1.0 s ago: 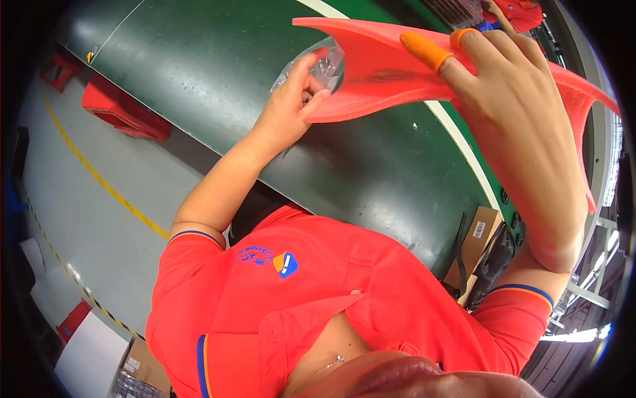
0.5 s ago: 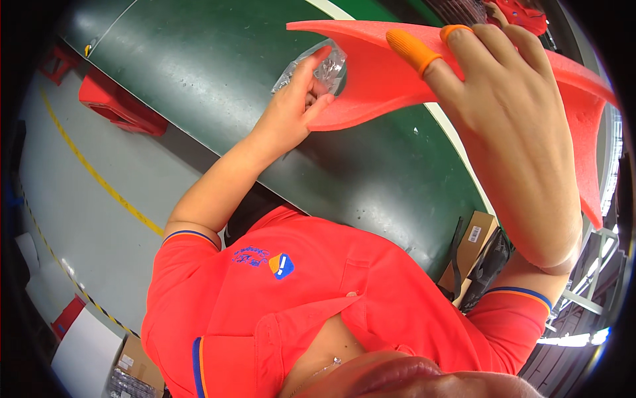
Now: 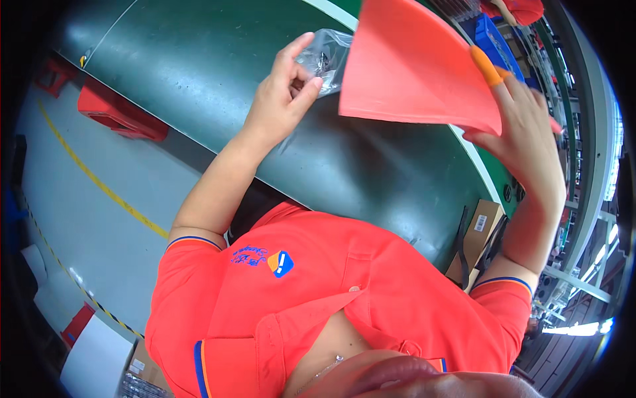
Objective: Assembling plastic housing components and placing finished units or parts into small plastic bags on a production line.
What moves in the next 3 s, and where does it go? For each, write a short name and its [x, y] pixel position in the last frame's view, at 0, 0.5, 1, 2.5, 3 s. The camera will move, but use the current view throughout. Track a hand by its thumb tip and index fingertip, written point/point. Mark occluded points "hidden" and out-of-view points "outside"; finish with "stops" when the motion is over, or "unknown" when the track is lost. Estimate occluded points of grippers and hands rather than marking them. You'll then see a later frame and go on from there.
pink foam sheet: [422, 72] [427, 141] [392, 130] stops
right hand: [485, 134]/[486, 74] [420, 205]/[422, 158] [408, 187]/[404, 164] [416, 144]/[426, 128] [464, 167]/[474, 150]

